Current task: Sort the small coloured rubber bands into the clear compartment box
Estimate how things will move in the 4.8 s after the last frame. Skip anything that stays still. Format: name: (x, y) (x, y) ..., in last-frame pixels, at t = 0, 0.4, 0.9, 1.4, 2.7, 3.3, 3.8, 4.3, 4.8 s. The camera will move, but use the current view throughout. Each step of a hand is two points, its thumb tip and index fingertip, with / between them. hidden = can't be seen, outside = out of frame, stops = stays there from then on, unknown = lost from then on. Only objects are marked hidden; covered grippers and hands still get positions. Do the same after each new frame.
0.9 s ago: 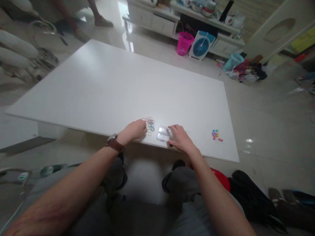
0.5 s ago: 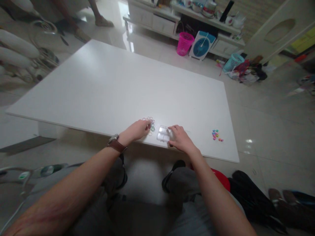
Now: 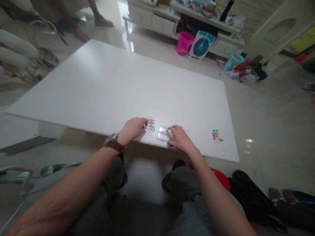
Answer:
bunch of small yellow rubber bands: (149, 134) (149, 134) hidden hidden (162, 131) (162, 130) (163, 130) (164, 130) (166, 131)
left hand: (143, 129)/(146, 127) (145, 130)/(147, 129) (149, 133)/(150, 135) (150, 133)/(148, 135) (161, 132)/(160, 132) (162, 130)/(163, 131) (164, 131)/(163, 132) (165, 132)/(162, 133) (150, 125)/(151, 126)
right hand: (171, 141)/(167, 130) (170, 141)/(167, 130) (170, 141)/(167, 131) (170, 141)/(167, 131) (163, 131)/(163, 134) (162, 131)/(161, 133) (164, 129)/(163, 131) (165, 131)/(164, 132) (167, 130)/(166, 132)

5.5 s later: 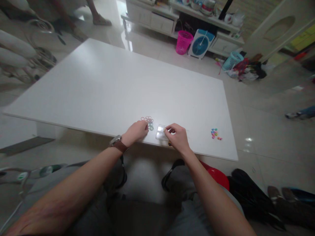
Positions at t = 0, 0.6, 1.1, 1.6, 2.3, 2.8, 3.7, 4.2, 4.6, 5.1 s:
left hand: (147, 129)/(146, 131) (147, 127)/(148, 128) (161, 128)/(159, 131) (164, 130)/(162, 133) (167, 131)/(162, 137) (158, 131)/(157, 133) (143, 132)/(143, 133) (157, 126)/(157, 125) (163, 129)/(161, 130) (164, 129)/(161, 128)

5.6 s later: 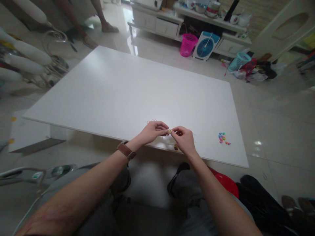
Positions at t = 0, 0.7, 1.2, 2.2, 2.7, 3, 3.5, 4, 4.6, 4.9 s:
left hand: (171, 132)/(169, 131) (170, 134)/(168, 131) (167, 138)/(168, 132) (170, 137)/(169, 131) (169, 135)/(168, 129) stops

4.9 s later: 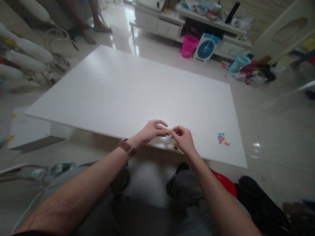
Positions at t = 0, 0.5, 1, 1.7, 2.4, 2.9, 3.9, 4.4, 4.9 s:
left hand: (171, 133)/(168, 128) (171, 133)/(167, 128) (172, 134)/(168, 129) (171, 134)/(168, 129) (170, 137)/(168, 131) (170, 134)/(167, 129) (172, 133)/(172, 131) (172, 136)/(174, 133) (171, 132)/(169, 130)

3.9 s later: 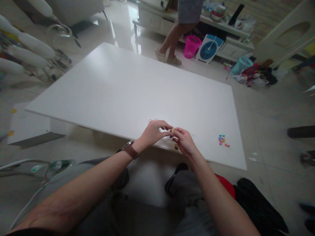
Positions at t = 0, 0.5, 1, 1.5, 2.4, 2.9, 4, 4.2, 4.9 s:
left hand: (173, 133)/(173, 131) (173, 136)/(176, 133) (172, 132)/(171, 130) (174, 135)/(173, 130) (171, 130)/(171, 128) (173, 132)/(170, 128) (172, 132)/(170, 128) (172, 133)/(171, 128) (165, 128)/(165, 126)

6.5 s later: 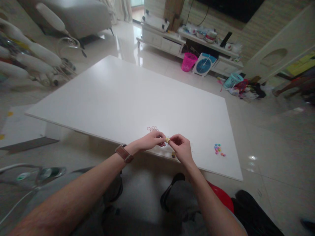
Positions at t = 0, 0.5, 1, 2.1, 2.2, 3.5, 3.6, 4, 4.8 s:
left hand: (168, 141)/(166, 143) (171, 142)/(168, 144) (171, 142)/(168, 144) (169, 143)/(166, 140) (170, 143)/(167, 141) (159, 135)/(159, 135) (159, 135)/(159, 134) (148, 128)/(150, 129) (153, 129)/(155, 128)

